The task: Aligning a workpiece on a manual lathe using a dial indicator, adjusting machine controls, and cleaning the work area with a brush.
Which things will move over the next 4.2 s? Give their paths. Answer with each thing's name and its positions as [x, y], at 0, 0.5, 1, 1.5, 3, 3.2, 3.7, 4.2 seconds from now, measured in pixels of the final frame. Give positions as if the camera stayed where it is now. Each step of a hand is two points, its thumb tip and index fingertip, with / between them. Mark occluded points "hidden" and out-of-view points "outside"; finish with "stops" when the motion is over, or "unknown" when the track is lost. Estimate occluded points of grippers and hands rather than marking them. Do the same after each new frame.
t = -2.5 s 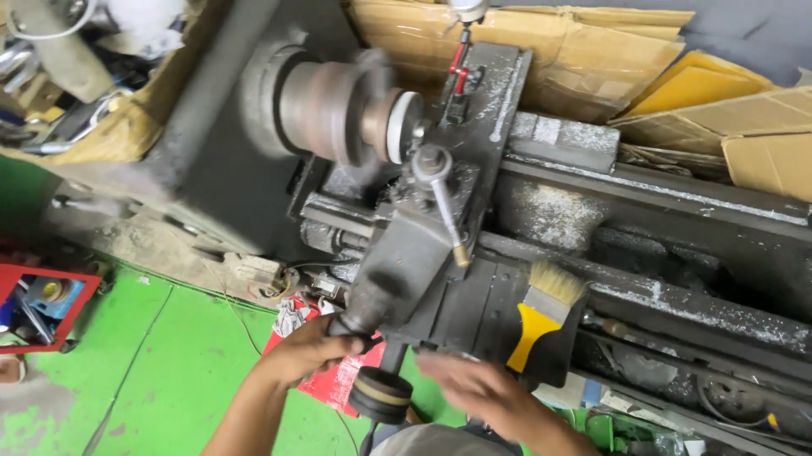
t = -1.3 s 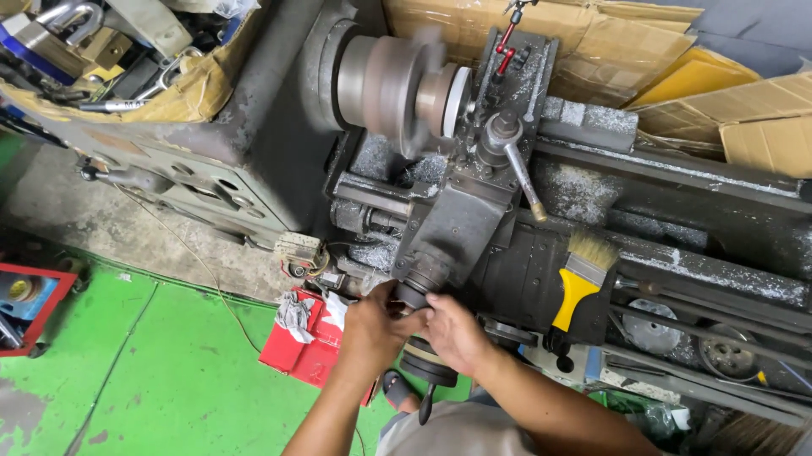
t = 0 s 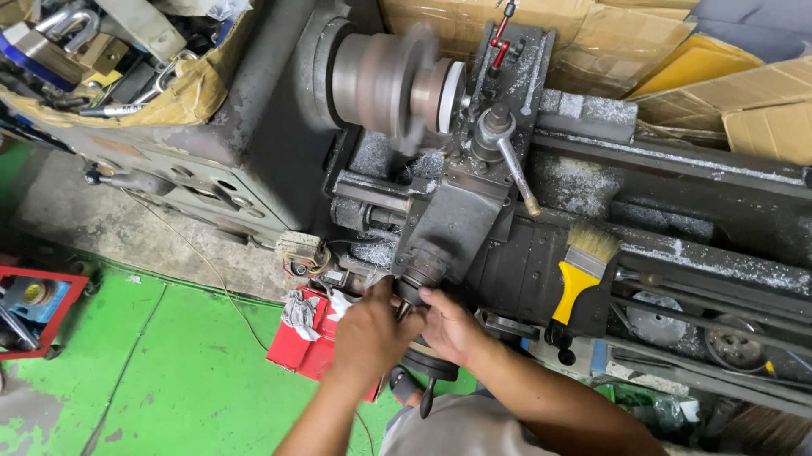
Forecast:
left hand: [431, 320]/[401, 300] [428, 309]/[389, 303] [430, 317]/[394, 286] [421, 309]/[400, 297] [425, 320]/[385, 306] [423, 311]/[392, 306] [427, 325]/[392, 286] [416, 307]/[403, 310]
right hand: [420, 289]/[408, 294] [426, 286]/[415, 300] [419, 291]/[410, 298] [429, 290]/[420, 301] [424, 290]/[415, 306] [432, 294]/[423, 307] [413, 294]/[408, 300] [425, 297]/[411, 301]

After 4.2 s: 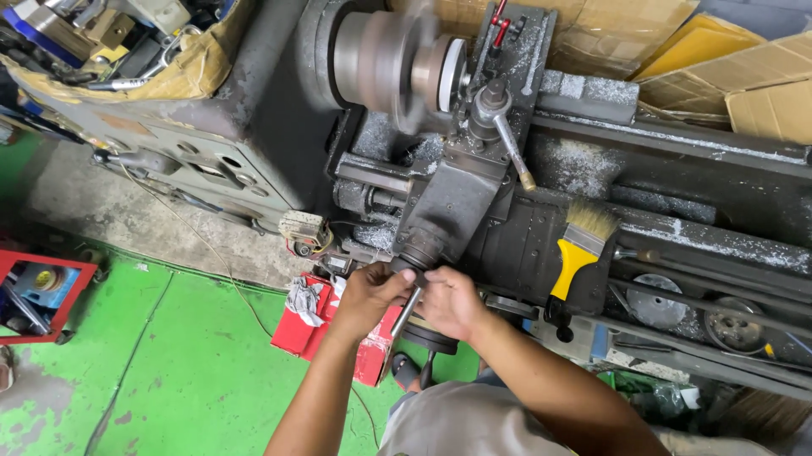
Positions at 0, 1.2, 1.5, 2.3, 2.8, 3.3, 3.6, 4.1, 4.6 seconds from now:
compound slide handwheel with silver crank handle: [407, 271] [407, 269] [404, 271] [407, 273] [392, 281] [388, 283] stops
left hand: [416, 277]/[403, 281] [422, 297]/[388, 262] [420, 280]/[388, 286] [390, 259]/[430, 302] [396, 296]/[388, 302] [394, 306]/[392, 304] [382, 304]/[391, 319] [373, 303]/[360, 303] [384, 305]/[372, 299]
right hand: [425, 269]/[411, 273] [413, 266]/[402, 268] [436, 279]/[424, 283] [573, 375]/[550, 374] [564, 385]/[577, 400] [559, 368]/[567, 384] [561, 364]/[560, 373] [556, 352]/[554, 362] [528, 344]/[523, 349]

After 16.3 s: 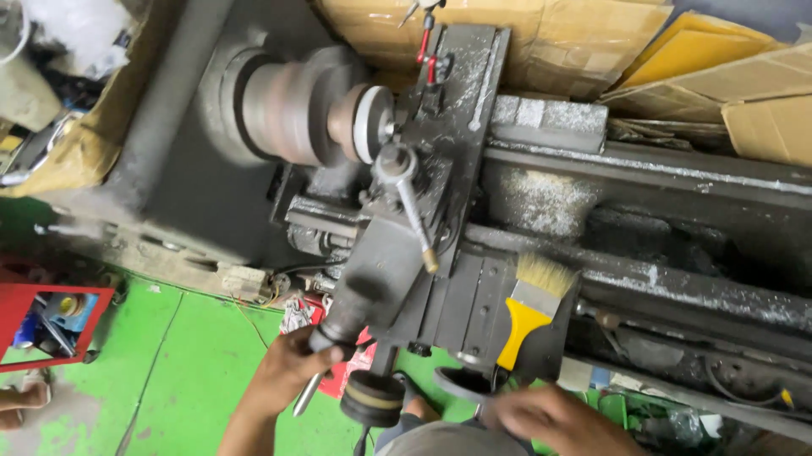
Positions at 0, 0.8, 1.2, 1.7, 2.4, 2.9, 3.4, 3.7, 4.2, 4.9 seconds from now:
compound slide handwheel with silver crank handle: [330, 342] [319, 355] [322, 348] [344, 329] [347, 328] [341, 327] [336, 330] [337, 328] [334, 331] [333, 335]
left hand: [341, 352]/[334, 354] [296, 357]/[337, 343] [296, 349]/[345, 350] [332, 320]/[369, 323] [334, 305]/[374, 337] [348, 370]/[327, 320] [357, 348]/[314, 315] [356, 352]/[325, 313] [352, 352]/[307, 318] [354, 359]/[316, 319]
right hand: [488, 402]/[485, 399] outside outside outside [350, 332]/[344, 346] [340, 325]/[343, 325] [341, 319]/[339, 327] [354, 334]/[331, 351] [343, 329]/[334, 320] [347, 334]/[331, 320]

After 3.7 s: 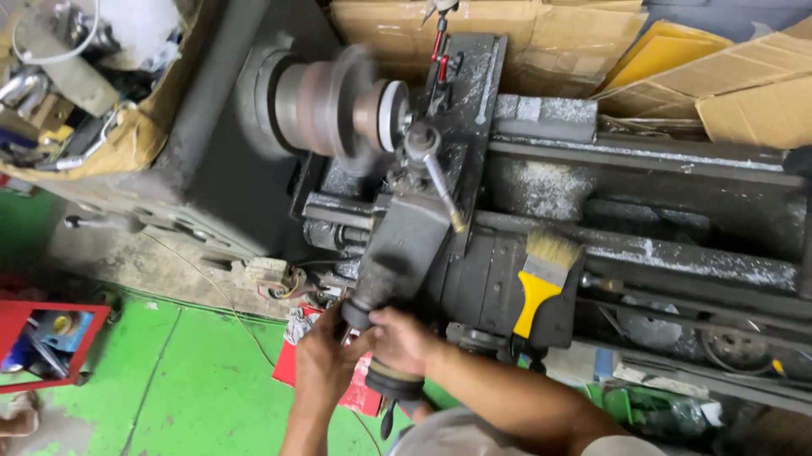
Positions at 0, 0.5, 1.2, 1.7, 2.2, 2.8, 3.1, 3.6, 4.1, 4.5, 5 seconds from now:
left hand: [379, 333]/[346, 301] [370, 339]/[328, 307] [373, 345]/[336, 309] [363, 342]/[324, 310] [366, 344]/[334, 310] [368, 348]/[336, 313] [378, 345]/[341, 309] [372, 339]/[334, 312] [378, 338]/[338, 304] [368, 342]/[330, 314] [376, 331]/[338, 305]
right hand: [373, 319]/[352, 337] [367, 310]/[356, 304] [370, 315]/[353, 305] [371, 312]/[359, 306] [370, 314]/[355, 302] [373, 319]/[356, 306] [370, 313]/[356, 304] [370, 318]/[358, 311] [371, 314]/[358, 303] [371, 316]/[361, 315] [369, 313]/[357, 306]

